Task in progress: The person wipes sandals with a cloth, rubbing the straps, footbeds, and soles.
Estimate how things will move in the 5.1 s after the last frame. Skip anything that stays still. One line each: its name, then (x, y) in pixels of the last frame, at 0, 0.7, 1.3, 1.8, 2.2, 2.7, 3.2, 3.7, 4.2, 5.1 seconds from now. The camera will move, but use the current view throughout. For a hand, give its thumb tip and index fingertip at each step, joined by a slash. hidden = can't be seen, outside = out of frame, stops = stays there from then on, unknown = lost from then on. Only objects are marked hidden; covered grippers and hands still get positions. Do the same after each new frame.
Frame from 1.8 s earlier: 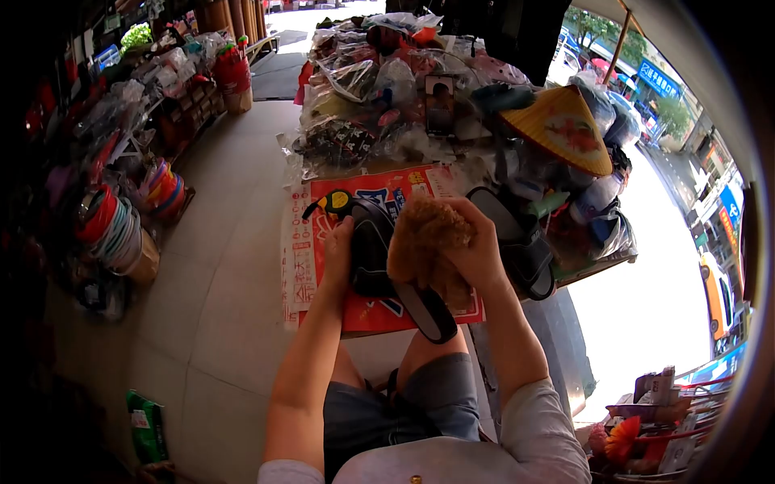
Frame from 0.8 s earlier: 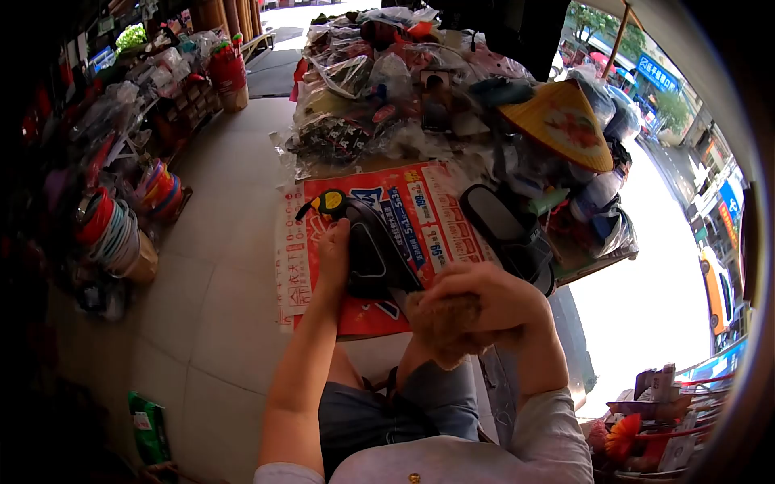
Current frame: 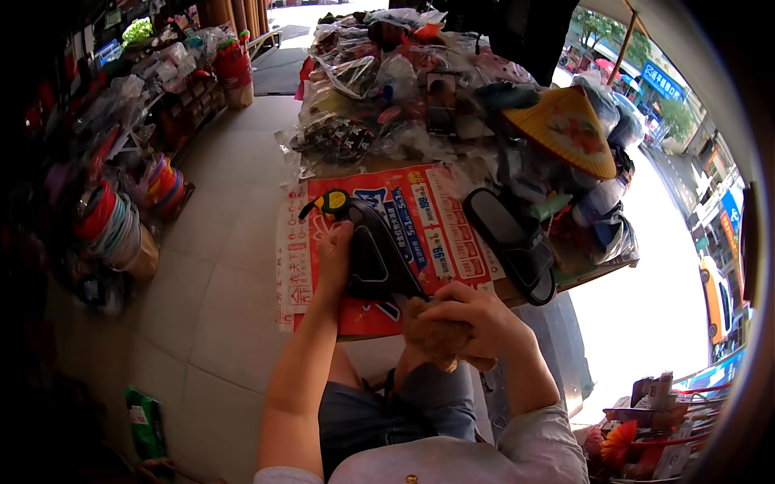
black slide sandal with grey footbed: (387, 266) (370, 283) (365, 287) (361, 289) (362, 282) (350, 277) (357, 270) (353, 270) (361, 267) (363, 274)
brown fuzzy cloth: (440, 333) (450, 306) (399, 240) (392, 245) (390, 350) (397, 342) (383, 281) (383, 282) (380, 326) (369, 228)
left hand: (342, 218)/(358, 236) (337, 224)/(357, 220) (336, 221)/(353, 217) (335, 222)/(353, 219) (328, 223)/(351, 213) (316, 226)/(349, 208) (318, 222)/(322, 205) (330, 227)/(324, 205) (331, 229)/(325, 203) (326, 223)/(323, 202)
right hand: (447, 344)/(421, 316) (451, 311)/(439, 277) (401, 233)/(398, 207) (389, 247)/(383, 219) (403, 357)/(374, 332) (409, 348)/(380, 321) (390, 279)/(382, 247) (390, 285)/(376, 256) (392, 312)/(368, 286) (376, 253)/(361, 205)

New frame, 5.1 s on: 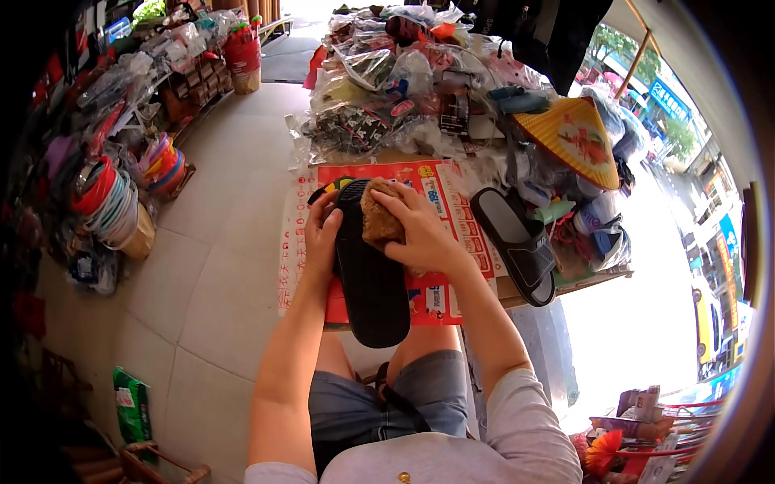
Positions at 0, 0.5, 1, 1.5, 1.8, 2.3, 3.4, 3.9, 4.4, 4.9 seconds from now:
black slide sandal with grey footbed: (369, 264) (369, 260) (372, 259) (372, 263) (377, 259) (374, 258) (353, 266) (351, 270) (357, 274) (350, 271)
brown fuzzy cloth: (381, 217) (392, 313) (387, 329) (397, 357) (388, 356) (413, 344) (398, 250) (392, 235) (403, 187) (379, 222)
left hand: (336, 210)/(334, 189) (337, 211)/(339, 190) (340, 210)/(340, 189) (336, 209)/(339, 190) (339, 213)/(340, 192) (339, 215)/(338, 192) (336, 225)/(340, 186) (336, 207)/(348, 187) (342, 214)/(357, 196) (344, 212)/(347, 188)
right hand: (386, 243)/(375, 193) (407, 314)/(375, 283) (410, 341)/(371, 318) (414, 370)/(375, 354) (411, 370)/(373, 358) (431, 358)/(399, 338) (399, 258)/(386, 226) (394, 238)/(384, 206) (398, 199)/(396, 166) (383, 242)/(368, 205)

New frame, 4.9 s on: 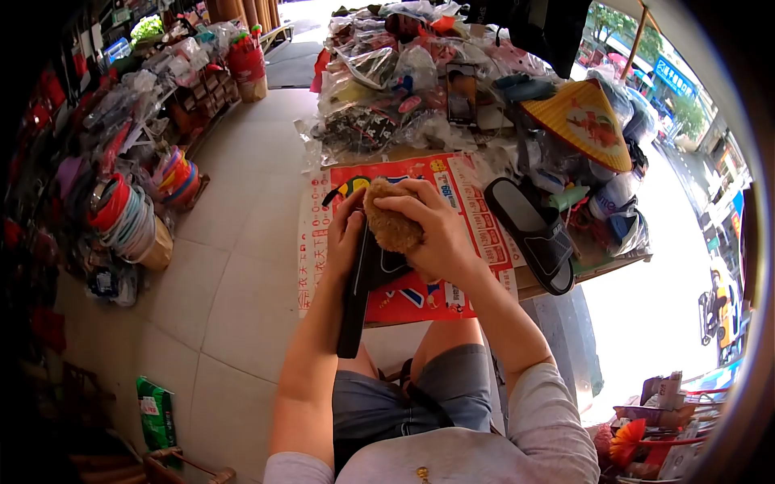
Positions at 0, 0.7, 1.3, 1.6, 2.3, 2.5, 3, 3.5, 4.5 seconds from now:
black slide sandal with grey footbed: (368, 269) (368, 255) (412, 249) (415, 252) (432, 234) (444, 223) (425, 246) (392, 264) (404, 244)
brown fuzzy cloth: (392, 218) (417, 191) (482, 200) (501, 199) (407, 273) (412, 266) (357, 301) (449, 249) (487, 259)
left hand: (358, 211)/(360, 187) (347, 329)/(333, 275) (368, 291)/(372, 239) (372, 295)/(370, 260) (368, 294)/(366, 264) (371, 294)/(368, 262) (373, 299)/(364, 272) (370, 293)/(366, 263) (357, 287)/(351, 256)
right hand: (398, 238)/(380, 201) (421, 205)/(415, 167) (479, 208)/(479, 177) (499, 209)/(503, 178) (398, 306)/(387, 289) (410, 289)/(406, 258) (369, 316)/(354, 293) (439, 273)/(456, 235) (490, 266)/(507, 225)

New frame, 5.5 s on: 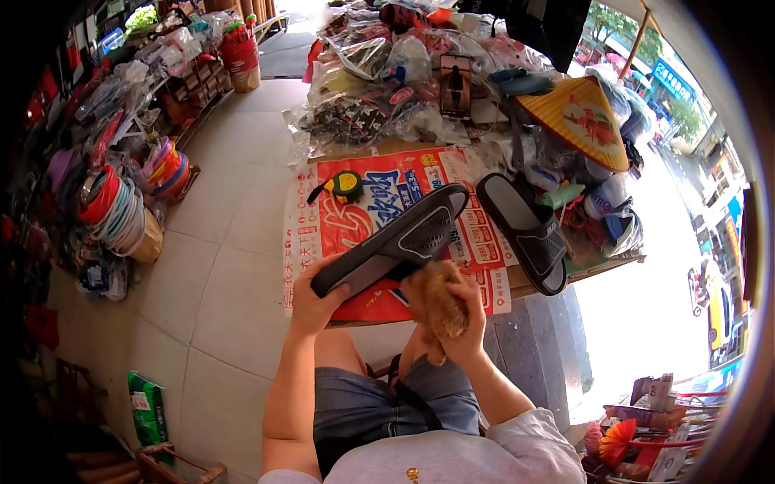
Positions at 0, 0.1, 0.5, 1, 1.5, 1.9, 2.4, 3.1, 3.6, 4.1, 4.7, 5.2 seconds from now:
brown fuzzy cloth: (436, 302) (434, 307) (437, 296) (440, 293) (446, 296) (424, 289) (447, 281) (462, 245) (407, 259) (392, 267) (384, 271) (404, 290)
left hand: (346, 286)/(341, 255) (347, 285)/(339, 256) (343, 284)/(335, 255) (342, 277)/(331, 250) (336, 271)/(326, 249) (333, 270)/(326, 252) (333, 268)/(325, 249) (379, 292)/(368, 263) (404, 338)/(360, 263) (406, 343)/(364, 270) (388, 328)/(359, 269) (388, 338)/(355, 268)
right hand: (422, 311)/(443, 282) (432, 306)/(455, 277) (424, 307)/(443, 274) (435, 312)/(443, 274) (442, 302)/(450, 262) (425, 306)/(429, 269) (439, 293)/(448, 258) (461, 260)/(469, 223) (414, 278)/(404, 258) (405, 283)/(391, 254) (397, 289)/(383, 265) (411, 303)/(400, 283)

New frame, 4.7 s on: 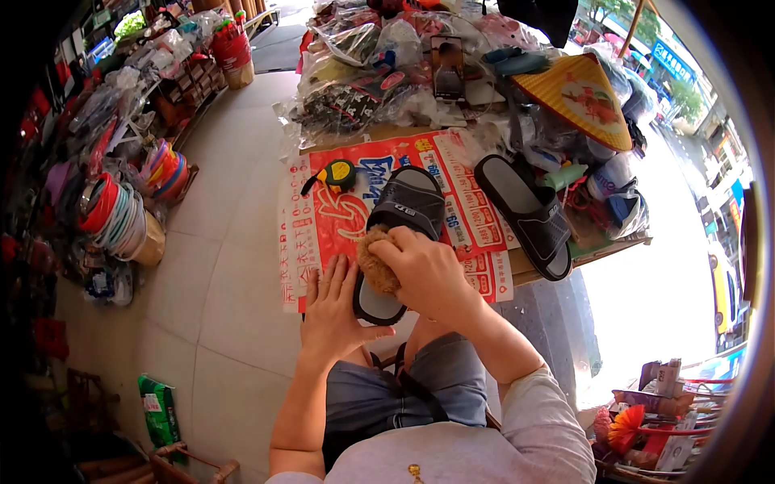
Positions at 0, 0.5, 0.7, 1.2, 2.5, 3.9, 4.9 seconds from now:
brown fuzzy cloth: (378, 261) (399, 281) (390, 342) (408, 310) (386, 306) (425, 213) (451, 199)
right hand: (393, 279)/(376, 256) (408, 294)/(395, 274) (405, 358)/(384, 341) (417, 328)/(396, 302) (404, 318)/(386, 296) (434, 226)/(424, 192) (455, 211)/(450, 181)

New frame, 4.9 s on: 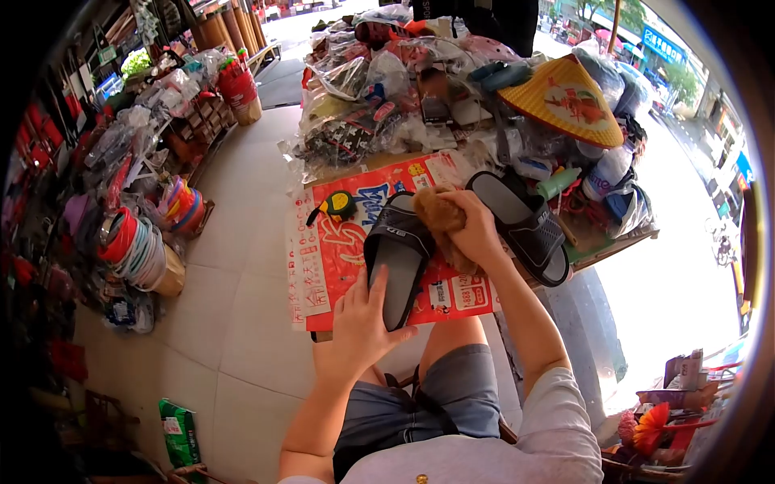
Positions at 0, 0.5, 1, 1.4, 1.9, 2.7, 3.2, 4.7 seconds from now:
black slide sandal with grey footbed: (397, 257) (392, 253) (382, 252) (380, 253) (379, 254) (380, 253) (377, 254) (389, 251)
brown fuzzy cloth: (441, 218) (467, 215) (433, 234) (437, 234) (443, 250) (438, 238) (450, 251) (297, 290)
left hand: (409, 332)/(378, 267) (337, 309)/(358, 262) (381, 281)/(364, 258) (381, 284)/(364, 260) (380, 285)/(365, 263) (379, 284)/(365, 261) (379, 285)/(364, 261) (344, 265)/(355, 232)
right hand: (445, 229)/(437, 201) (466, 209)/(469, 186) (442, 245)/(431, 216) (444, 240)/(430, 216) (450, 256)/(437, 230) (449, 246)/(441, 219) (450, 260)/(444, 232) (435, 252)/(435, 237)

